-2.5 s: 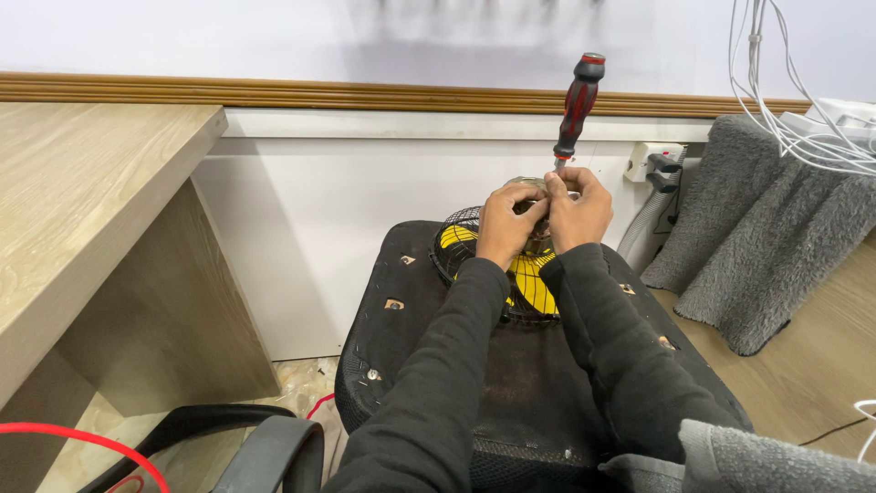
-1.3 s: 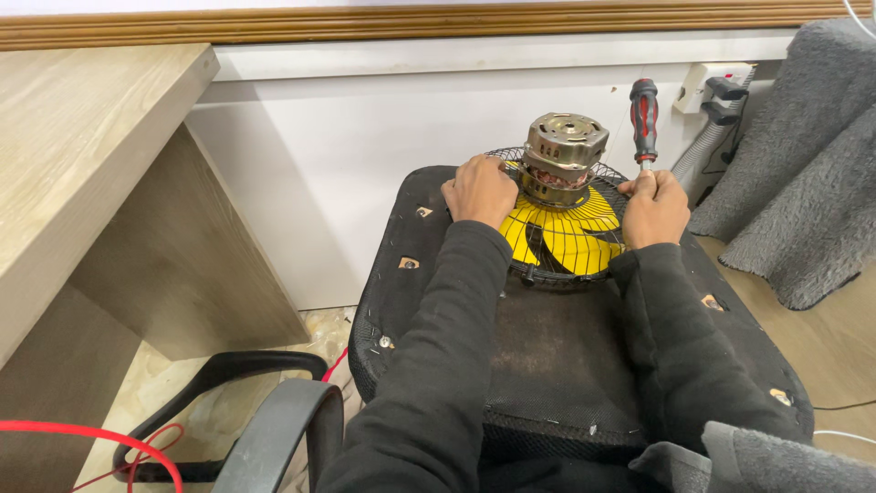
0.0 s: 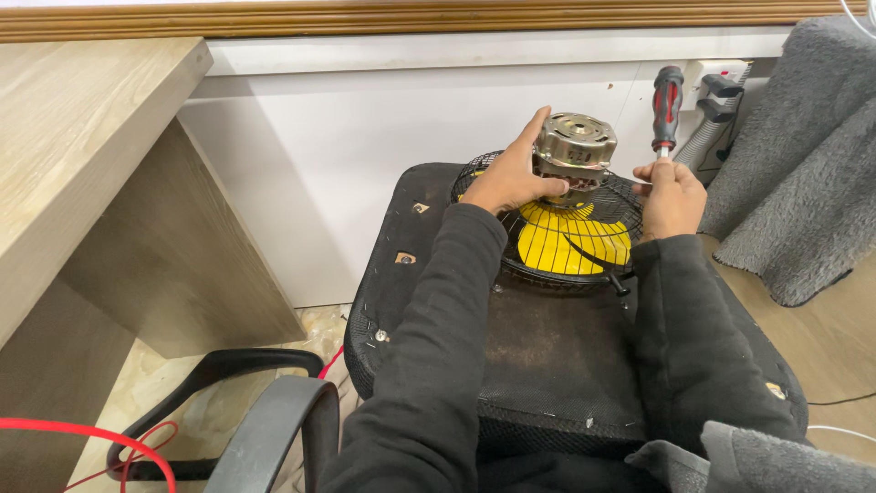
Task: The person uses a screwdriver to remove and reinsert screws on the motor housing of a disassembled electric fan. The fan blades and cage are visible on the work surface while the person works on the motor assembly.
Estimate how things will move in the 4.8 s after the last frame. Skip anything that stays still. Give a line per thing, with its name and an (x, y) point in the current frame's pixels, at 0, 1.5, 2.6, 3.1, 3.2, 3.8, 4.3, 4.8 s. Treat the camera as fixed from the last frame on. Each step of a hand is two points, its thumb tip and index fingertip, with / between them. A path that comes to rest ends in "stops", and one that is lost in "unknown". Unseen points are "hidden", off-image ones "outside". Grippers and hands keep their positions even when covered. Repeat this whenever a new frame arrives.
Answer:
red and black screwdriver: (664, 133) (709, 74) (694, 67) (688, 65) (693, 66) (669, 59) stops
left hand: (566, 192)/(547, 104) (634, 147)/(628, 140) (632, 145)/(623, 143) (633, 143)/(623, 141) (632, 145)/(623, 141) (630, 140)/(624, 137) (629, 139)/(619, 135) (626, 139)/(616, 132)
right hand: (664, 159)/(646, 168) (658, 113)/(653, 109) (645, 111)/(647, 112) (642, 111)/(652, 108) (645, 112)/(657, 113) (641, 109)/(640, 104) (636, 107)/(641, 106) (634, 111)/(646, 110)

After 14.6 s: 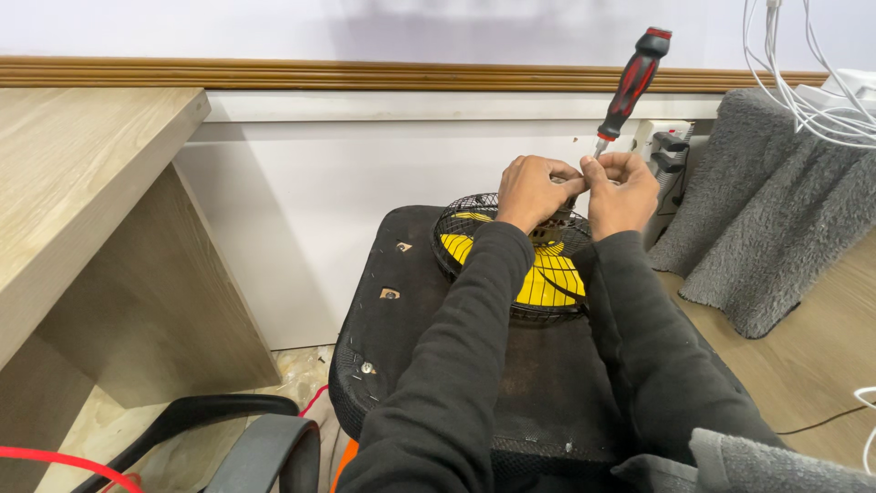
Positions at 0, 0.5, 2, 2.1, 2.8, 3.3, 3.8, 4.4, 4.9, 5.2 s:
red and black screwdriver: (616, 118) (616, 118) (610, 120) (610, 119) (617, 115) (617, 117) (614, 118) (664, 127) (675, 200) (680, 206)
left hand: (585, 182)/(576, 179) (587, 179)/(579, 176) (589, 184)/(580, 176) (588, 184)/(578, 178) (589, 182)/(582, 174) (590, 183)/(582, 177) (585, 184)/(580, 176) (598, 185)/(584, 179) (493, 162)/(486, 162) (497, 176)/(489, 201)
right hand: (590, 161)/(600, 165) (593, 159)/(601, 166) (591, 157)/(595, 157) (585, 160)/(600, 154) (595, 157)/(599, 159) (594, 158)/(597, 155) (592, 160)/(592, 159) (631, 155)/(617, 163) (651, 212)/(637, 219) (656, 216)/(643, 223)

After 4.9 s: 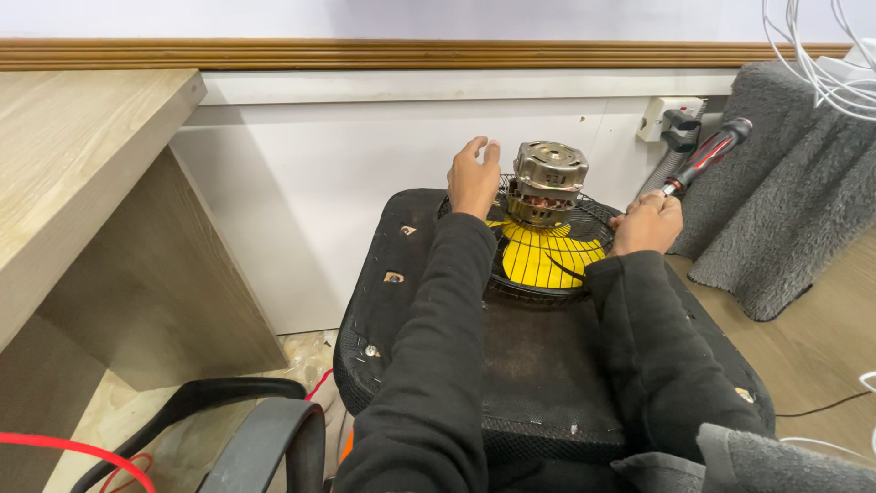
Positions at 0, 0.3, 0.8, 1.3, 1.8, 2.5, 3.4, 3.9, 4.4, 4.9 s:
red and black screwdriver: (684, 178) (690, 184) (673, 202) (682, 146) (673, 128) (661, 118) (655, 117) (624, 95) (587, 84) (584, 83)
left hand: (495, 140)/(488, 140) (498, 154)/(491, 181) (498, 185)/(483, 195) (489, 159)/(473, 168) (556, 139)/(565, 136) (558, 182)/(573, 159) (555, 198)/(573, 163) (564, 176)/(567, 164) stops
right hand: (659, 190)/(644, 198) (665, 195)/(651, 202) (647, 212)/(634, 221) (644, 168)/(636, 180) (622, 146)/(617, 149) (609, 140)/(605, 143) (605, 139)/(601, 144) (578, 142)/(584, 137) (573, 137)/(564, 137) (572, 139)/(560, 143)

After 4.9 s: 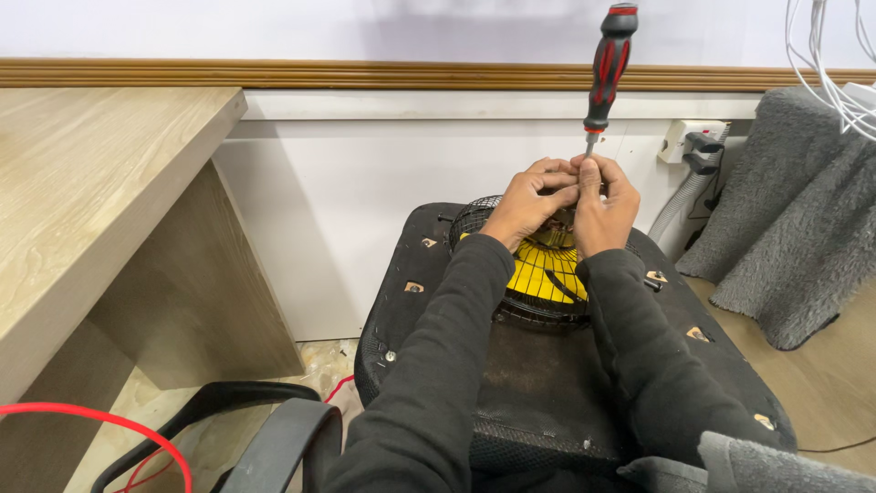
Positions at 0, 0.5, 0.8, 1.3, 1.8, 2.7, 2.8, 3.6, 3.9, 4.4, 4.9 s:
red and black screwdriver: (598, 110) (604, 109) (611, 111) (613, 111) (628, 113) (615, 102) (603, 102) (629, 113) (615, 107) (603, 101) (611, 105)
right hand: (586, 162)/(575, 165) (587, 159)/(578, 162) (591, 159)/(584, 160) (591, 160)/(572, 168) (595, 160)/(575, 163) (593, 160)/(594, 153) (587, 160)/(589, 150) (587, 162)/(597, 165) (592, 157)/(582, 155) (583, 162)/(589, 154) (583, 167)/(592, 160)

